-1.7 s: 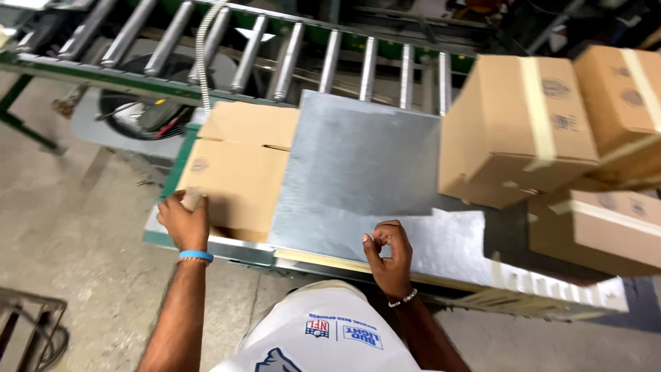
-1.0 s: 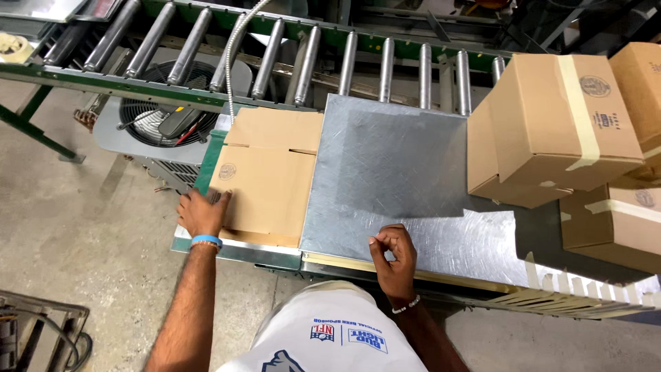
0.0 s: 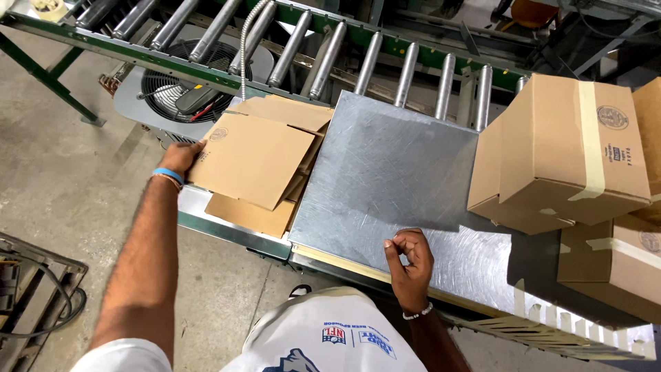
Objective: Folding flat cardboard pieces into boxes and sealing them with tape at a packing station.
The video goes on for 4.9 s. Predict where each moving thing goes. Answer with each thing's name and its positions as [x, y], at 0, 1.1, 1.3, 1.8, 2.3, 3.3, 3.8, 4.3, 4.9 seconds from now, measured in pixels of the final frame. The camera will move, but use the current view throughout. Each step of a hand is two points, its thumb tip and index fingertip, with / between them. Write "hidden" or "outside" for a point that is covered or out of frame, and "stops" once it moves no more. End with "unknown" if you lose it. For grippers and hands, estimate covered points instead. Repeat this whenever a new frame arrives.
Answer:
brown cardboard box: [253, 157] [174, 202] [232, 181] [392, 221] [411, 233] [411, 206] [402, 198] [390, 202] [388, 202]
left hand: [207, 140]/[203, 151] [144, 167]/[144, 166] [192, 134]/[198, 138] [340, 210]/[351, 197] [311, 151]/[312, 166] [344, 220]/[355, 147] [363, 199]/[355, 160] [352, 192]/[342, 133] [353, 203]/[377, 176]
right hand: [389, 243]/[394, 243] [354, 217]/[366, 199] [369, 198]/[398, 155] [527, 226]/[504, 196] [511, 264]/[504, 237] [450, 268]/[486, 190] [435, 231]/[466, 193] [422, 227]/[456, 182] [431, 223]/[439, 185]

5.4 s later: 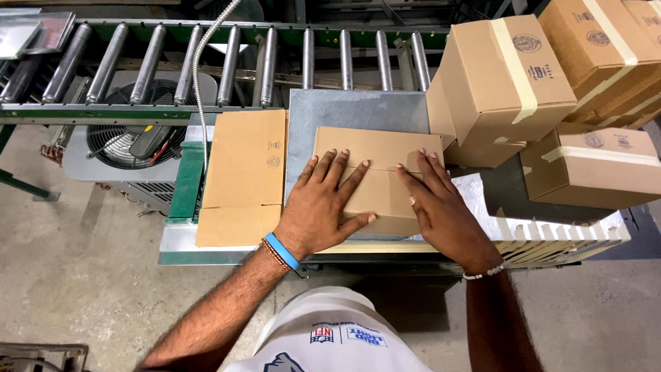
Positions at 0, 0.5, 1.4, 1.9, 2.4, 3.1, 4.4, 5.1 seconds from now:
brown cardboard box: [376, 182] [368, 173] [361, 177] [356, 179] [356, 179] [356, 180] [357, 179] [361, 176]
strip of masking tape: [504, 241] [504, 241] [504, 241] [504, 241] [498, 245] [498, 245] [495, 309] [465, 339]
left hand: [373, 213]/[367, 162] [378, 208]/[356, 158] [370, 210]/[355, 161] [364, 209]/[351, 161] [367, 207]/[351, 159] [366, 205]/[352, 158] [367, 208]/[354, 158] [373, 207]/[356, 152]
right hand: [413, 197]/[395, 168] [414, 185]/[404, 155] [477, 272]/[477, 272] [514, 223]/[511, 207] [503, 216]/[497, 206] [501, 222]/[502, 217] [515, 349]/[525, 336] [483, 333]/[491, 326]

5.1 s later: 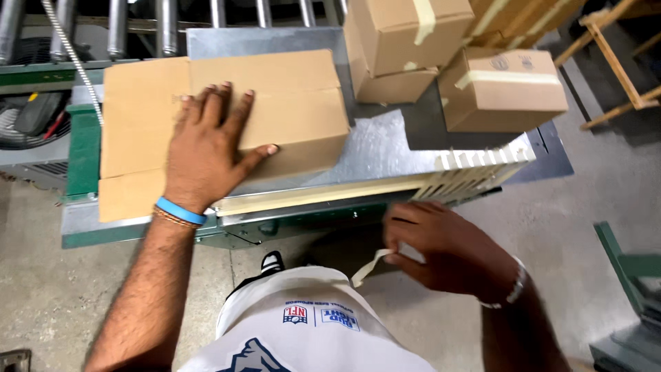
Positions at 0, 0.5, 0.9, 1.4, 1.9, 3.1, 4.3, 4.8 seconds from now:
strip of masking tape: [372, 266] [271, 171] [284, 150] [285, 134] [267, 106] [276, 105] [285, 108] [278, 107]
left hand: [274, 147]/[248, 88] [272, 154]/[255, 95] [277, 158]/[256, 97] [306, 127]/[250, 72] [197, 166]/[188, 148] [201, 102]/[202, 99] [205, 108]/[206, 120] [178, 142]/[199, 104]
right hand: [393, 258]/[398, 249] [278, 117]/[287, 110] [280, 78]/[288, 76] [283, 76]/[290, 78] [326, 55]/[327, 57] [355, 58]/[355, 65] [358, 60]/[360, 68] [359, 60]/[361, 68]

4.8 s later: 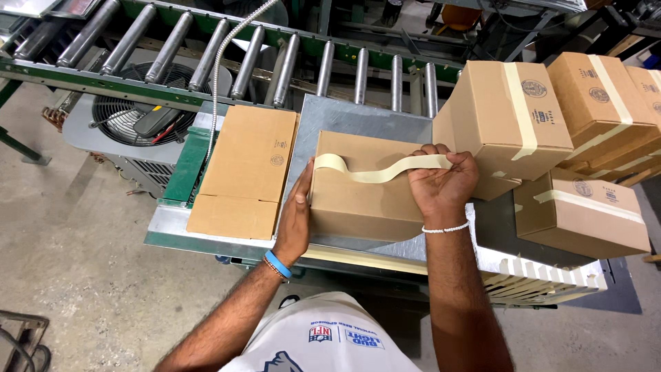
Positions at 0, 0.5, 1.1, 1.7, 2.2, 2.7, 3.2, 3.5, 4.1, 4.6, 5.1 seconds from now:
strip of masking tape: [372, 177] [373, 177] [385, 168] [389, 166] [384, 169] [382, 172] [376, 172] [373, 171] [374, 174] [374, 174] [366, 170]
left hand: [296, 191]/[314, 161] [306, 192]/[314, 158] [339, 190]/[340, 152] [337, 185]/[338, 151] [336, 188]/[339, 151] [340, 190]/[343, 152] [453, 226]/[445, 179] [441, 216]/[419, 172] [349, 187]/[324, 152] [347, 187]/[324, 151] [329, 184]/[299, 148]
right hand: [455, 157]/[453, 162] [453, 156]/[453, 162] [483, 148]/[475, 156] [483, 169]/[496, 179] [467, 174]/[471, 182] [444, 189]/[443, 191] [422, 191]/[420, 190] [420, 195]/[418, 190] [417, 195]/[412, 194] [451, 180]/[433, 184] [425, 196]/[421, 188]

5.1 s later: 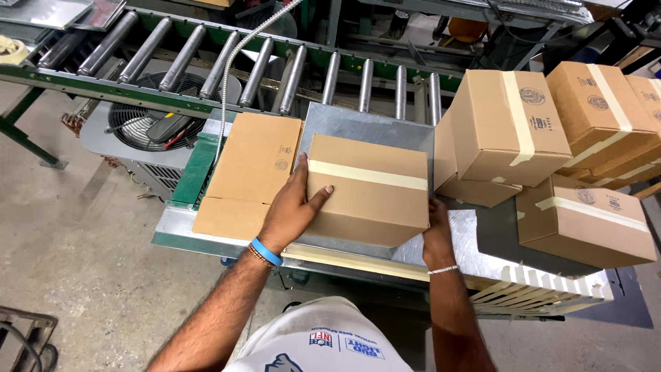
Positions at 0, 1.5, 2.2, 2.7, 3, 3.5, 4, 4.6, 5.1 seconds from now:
brown cardboard box: [367, 190] [364, 184] [363, 182] [359, 190] [357, 192] [357, 189] [355, 190] stops
strip of masking tape: [501, 284] [501, 284] [501, 284] [501, 284] [501, 284] [501, 284] [501, 284] [508, 285] [499, 322]
left hand: [331, 188]/[303, 153] [318, 168]/[303, 164] [349, 193]/[329, 155] [338, 190]/[306, 139] [333, 190]/[332, 164] [329, 194]/[338, 168] [327, 192]/[333, 170] stops
right hand: [428, 203]/[424, 195] [421, 209]/[436, 196] [382, 198]/[412, 168] [382, 201]/[396, 166] [379, 203]/[385, 173] [407, 212]/[414, 185] [525, 307]/[524, 306] [513, 271]/[511, 270] [518, 346]/[514, 341]

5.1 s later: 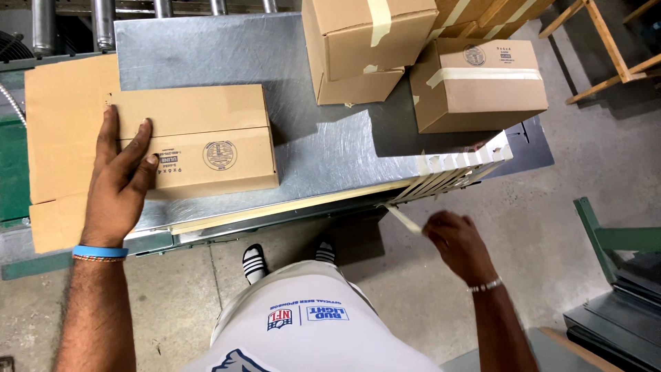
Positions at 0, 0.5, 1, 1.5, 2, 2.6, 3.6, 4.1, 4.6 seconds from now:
strip of masking tape: [406, 220] [326, 258] [203, 161] [216, 156] [187, 135] [169, 110] [205, 124] [188, 122] [198, 119]
left hand: [152, 159]/[149, 125] [153, 155]/[148, 116] [163, 150]/[156, 113] [239, 166]/[196, 115] [158, 176]/[143, 155] [95, 126]/[97, 118] [136, 122]/[141, 133] [154, 152]/[140, 111] [156, 154]/[143, 115]
right hand: [427, 234]/[424, 231] [337, 224]/[333, 230] [228, 109]/[225, 112] [229, 101]/[231, 106] [250, 89]/[246, 91] [272, 87]/[269, 87] [280, 88]/[279, 91] [282, 91]/[285, 93] [284, 103]/[294, 111]

